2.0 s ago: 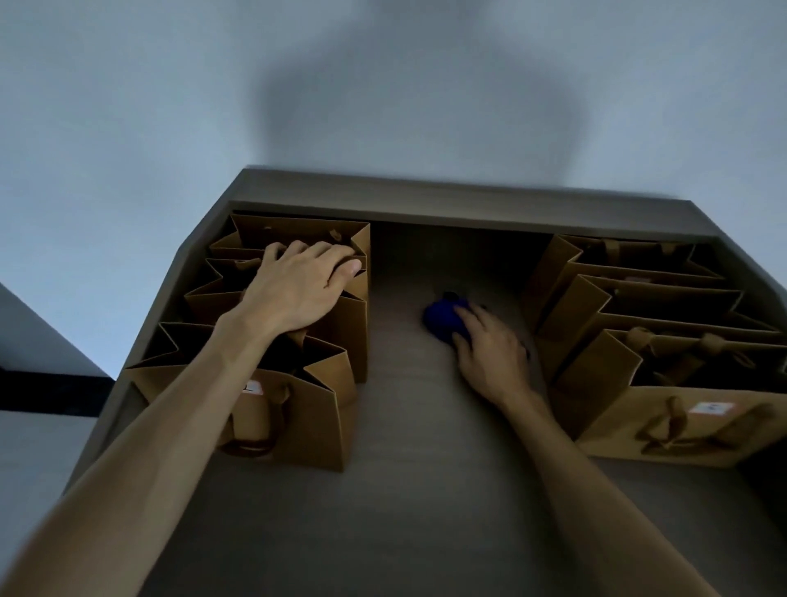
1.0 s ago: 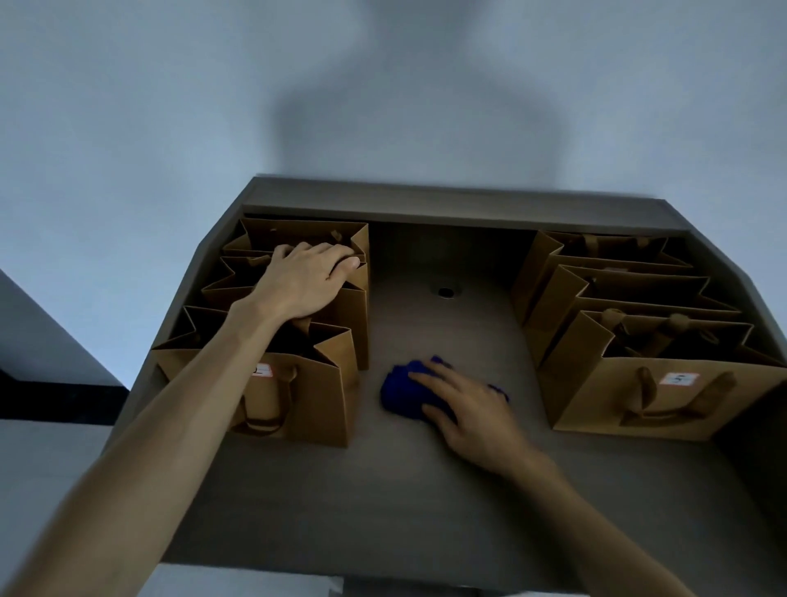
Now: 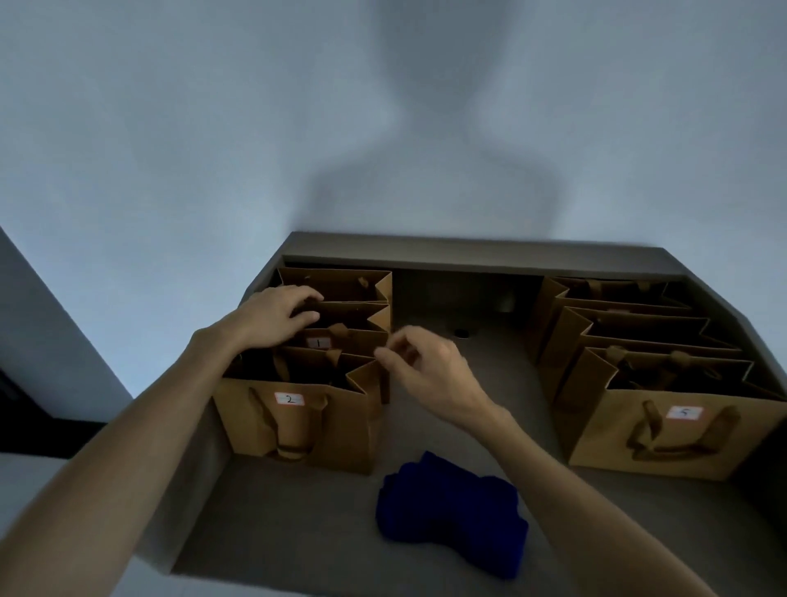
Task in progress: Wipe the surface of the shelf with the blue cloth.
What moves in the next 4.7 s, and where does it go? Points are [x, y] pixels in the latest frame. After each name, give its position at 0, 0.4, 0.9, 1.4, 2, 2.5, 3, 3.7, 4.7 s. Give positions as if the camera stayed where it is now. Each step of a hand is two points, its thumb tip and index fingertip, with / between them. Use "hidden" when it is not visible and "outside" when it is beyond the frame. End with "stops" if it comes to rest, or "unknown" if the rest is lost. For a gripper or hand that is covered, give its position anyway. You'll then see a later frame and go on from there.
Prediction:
blue cloth: [453, 511] [444, 521] [427, 548] [438, 525] [438, 525] [438, 525] [454, 537] [305, 433] [365, 409]
brown paper bag labeled 2: [301, 412] [301, 412] [301, 412] [302, 415] [471, 403] [503, 403] [489, 409] stops
brown paper bag labeled 1: [330, 337] [330, 337] [330, 337] [326, 337] [489, 323] [502, 328] [510, 332] stops
brown paper bag labeled 3: [338, 287] [338, 287] [338, 287] [346, 288] [485, 286] [496, 284] [496, 292] stops
left hand: [316, 314]/[324, 298] [337, 303]/[336, 290] [335, 308]/[340, 293] [326, 306]/[339, 301] [475, 301]/[490, 299] [457, 312]/[471, 300] [430, 473]/[439, 456] [313, 436]/[290, 420] [380, 417]/[379, 382]
right hand: [379, 352]/[382, 351] [409, 495]/[393, 468] [379, 490]/[366, 469] [342, 350]/[341, 345] [519, 328]/[515, 327] [498, 297]/[496, 290] [409, 297]/[416, 290] [410, 304]/[416, 304] [407, 305]/[412, 307]

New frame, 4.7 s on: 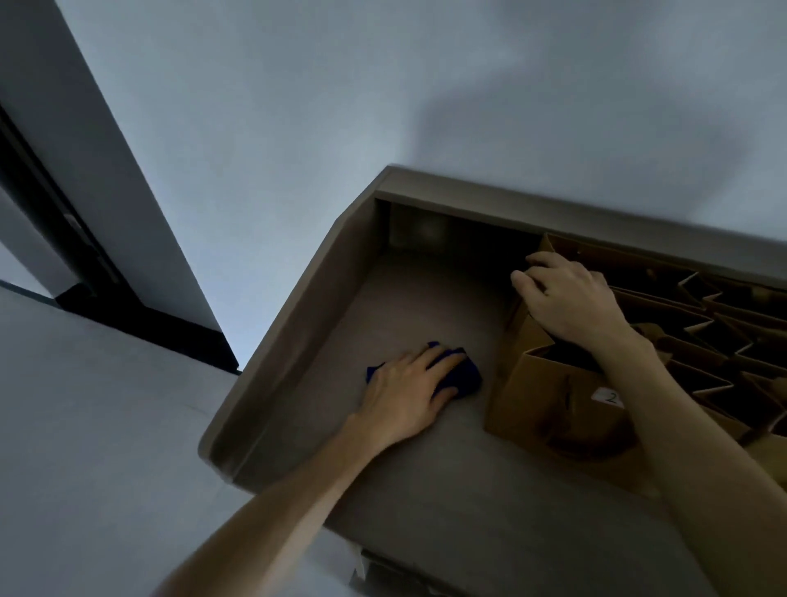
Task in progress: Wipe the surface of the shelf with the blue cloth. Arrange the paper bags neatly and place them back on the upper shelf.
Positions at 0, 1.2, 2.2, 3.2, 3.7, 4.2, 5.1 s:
blue cloth: [437, 373] [439, 303] [389, 320] [570, 545] [590, 571] [593, 549] [653, 236]
left hand: [456, 387]/[460, 350] [481, 307]/[486, 282] [398, 323]/[402, 294] [604, 596]/[641, 545] outside/[588, 505] [563, 572]/[601, 507] [600, 248]/[634, 194]
right hand: [515, 272]/[516, 275] [518, 275]/[512, 278] [517, 271]/[516, 274] [545, 268]/[538, 266] [660, 527]/[626, 501] [631, 593]/[615, 517] [721, 263]/[711, 210]

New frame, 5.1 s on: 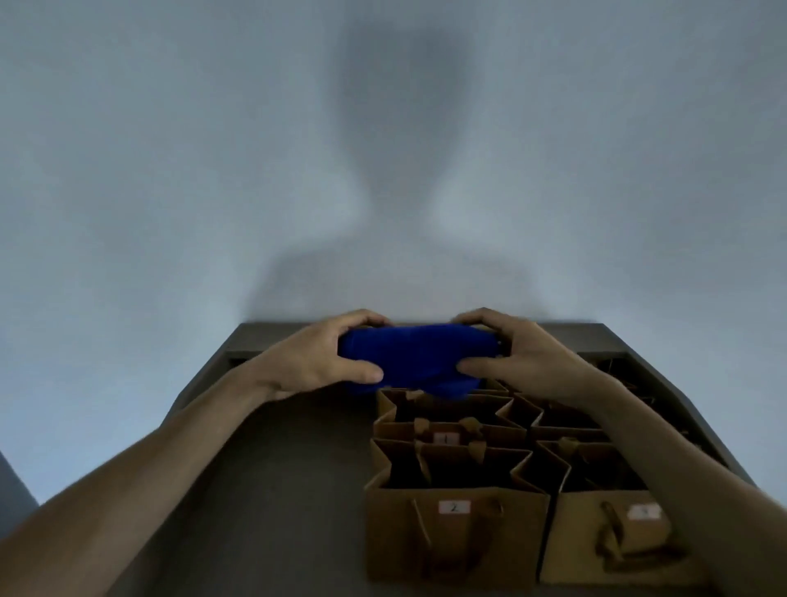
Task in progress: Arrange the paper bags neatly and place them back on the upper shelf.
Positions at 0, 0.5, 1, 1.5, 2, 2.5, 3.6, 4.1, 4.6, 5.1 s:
blue cloth: [421, 357] [422, 305] [420, 318] stops
brown paper bag labeled 2: [455, 517] [455, 517] [455, 517] [455, 517] [448, 538] [390, 565] [261, 511] [249, 511] stops
brown paper bag labeled 1: [449, 433] [449, 433] [449, 433] [449, 433] [449, 433] [449, 433] [449, 433] [445, 456] [454, 453] [459, 534]
left hand: [382, 378]/[396, 331] [399, 318]/[412, 290] [385, 326]/[402, 296] [369, 417]/[381, 396] [386, 486]/[400, 478] [331, 503]/[343, 490] [276, 446]/[285, 425] [416, 422]/[425, 405] [406, 384]/[419, 382] [386, 469]/[405, 460]
right hand: [466, 368]/[449, 331] [455, 311]/[440, 288] [444, 331]/[436, 304] [474, 439]/[463, 429] [472, 484]/[459, 481] [422, 496]/[407, 494] [353, 430]/[345, 411] [482, 421]/[472, 413] [487, 380]/[475, 388] [498, 459]/[483, 464]

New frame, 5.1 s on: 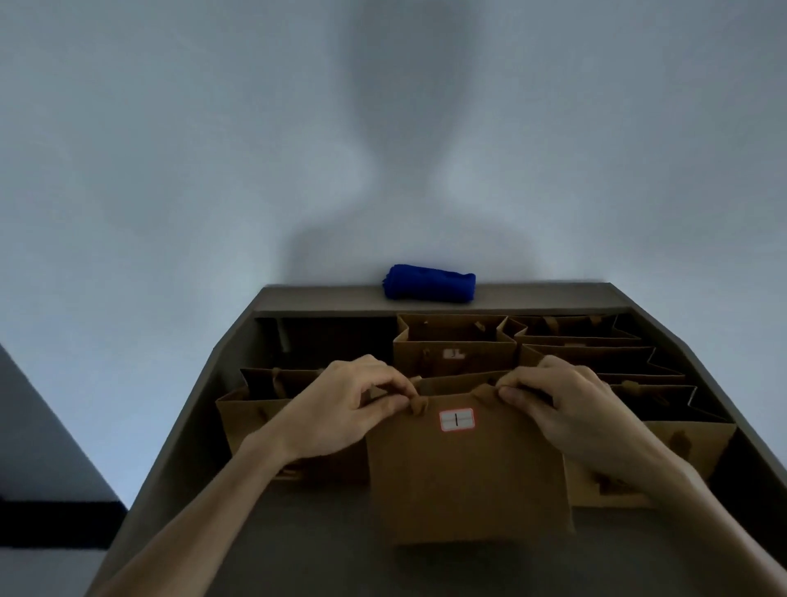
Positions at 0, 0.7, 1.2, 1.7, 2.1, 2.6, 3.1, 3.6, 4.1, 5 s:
brown paper bag labeled 1: [467, 462] [270, 497] [288, 487] stops
brown paper bag labeled 3: [455, 351] [455, 351] [455, 351] [452, 361] [452, 365] [390, 360] [305, 354] [309, 349] [315, 346] [315, 346]
brown paper bag labeled 5: [652, 449] [652, 449] [652, 449] [652, 449] [652, 449] [652, 449] [652, 449] [652, 449] [652, 449] [534, 447]
left hand: [403, 402]/[419, 395] [282, 404]/[293, 391] [342, 359]/[352, 356] [415, 342]/[423, 330] [402, 335]/[413, 329] [339, 337]/[349, 334] [256, 351]/[262, 347] [313, 331]/[320, 325] [531, 389]/[545, 381] [485, 394]/[489, 396]
right hand: [502, 392]/[489, 396] [309, 462]/[298, 455] [363, 420]/[353, 407] [487, 336]/[478, 324] [483, 336]/[474, 332] [422, 342]/[413, 340] [341, 349]/[332, 345] [383, 334]/[373, 325] [607, 362]/[594, 352] [550, 396]/[539, 397]

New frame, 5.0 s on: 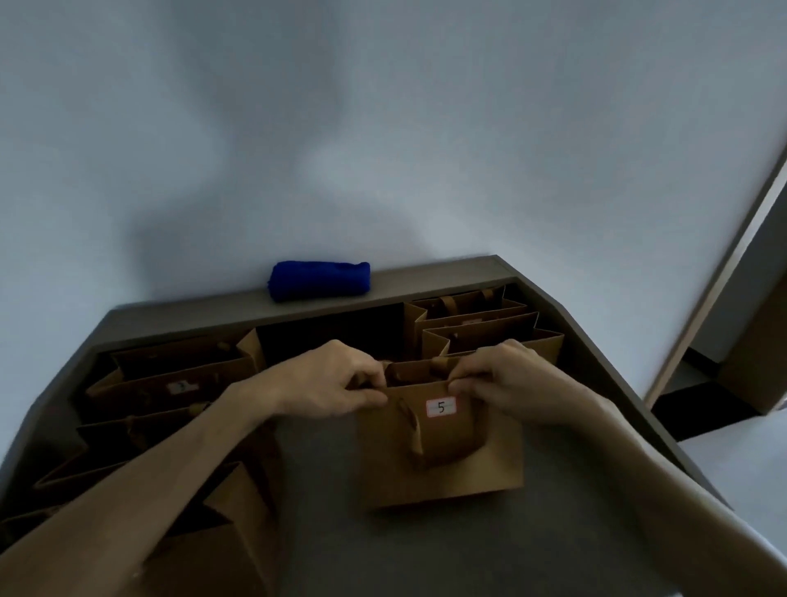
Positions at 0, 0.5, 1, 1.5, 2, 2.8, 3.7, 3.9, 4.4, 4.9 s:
brown paper bag labeled 5: [443, 437] [350, 449] [350, 441] stops
brown paper bag labeled 7: [486, 338] [486, 338] [486, 338] [497, 373] [510, 366] [392, 253] [322, 351] [322, 355] [321, 348] [321, 348]
brown paper bag labeled 4: [465, 308] [465, 308] [465, 308] [465, 308] [465, 308] [465, 308] [465, 308] [465, 308] [465, 308] [484, 335]
left hand: [385, 396]/[391, 396] [299, 439]/[292, 435] [407, 364]/[408, 361] [469, 350]/[469, 351] [464, 321]/[469, 323] [327, 227]/[338, 223] [282, 353]/[296, 346] [280, 362]/[294, 355] [388, 314]/[393, 309] [441, 318]/[445, 314]
right hand: [451, 383]/[441, 386] [358, 416]/[351, 412] [483, 347]/[468, 342] [522, 342]/[513, 340] [536, 316]/[519, 320] [427, 191]/[410, 197] [359, 335]/[348, 334] [360, 343]/[348, 343] [478, 307]/[467, 304] [496, 306]/[482, 305]

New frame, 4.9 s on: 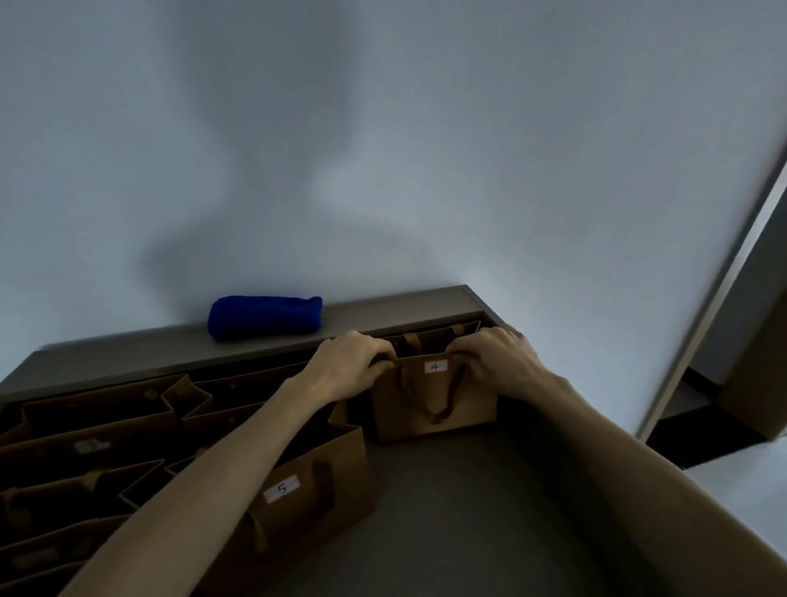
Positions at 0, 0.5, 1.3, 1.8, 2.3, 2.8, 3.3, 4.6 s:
brown paper bag labeled 4: [434, 388] [476, 410] outside outside outside outside outside [271, 564]
left hand: [395, 362]/[401, 357] [424, 356]/[428, 352] [220, 575]/[244, 551] [154, 585]/[170, 575] outside outside outside outside
right hand: [456, 349]/[443, 346] [499, 341]/[479, 342] [345, 522]/[322, 517] [280, 524]/[259, 522] outside/[174, 564] outside outside/[32, 572] [358, 399]/[329, 409]

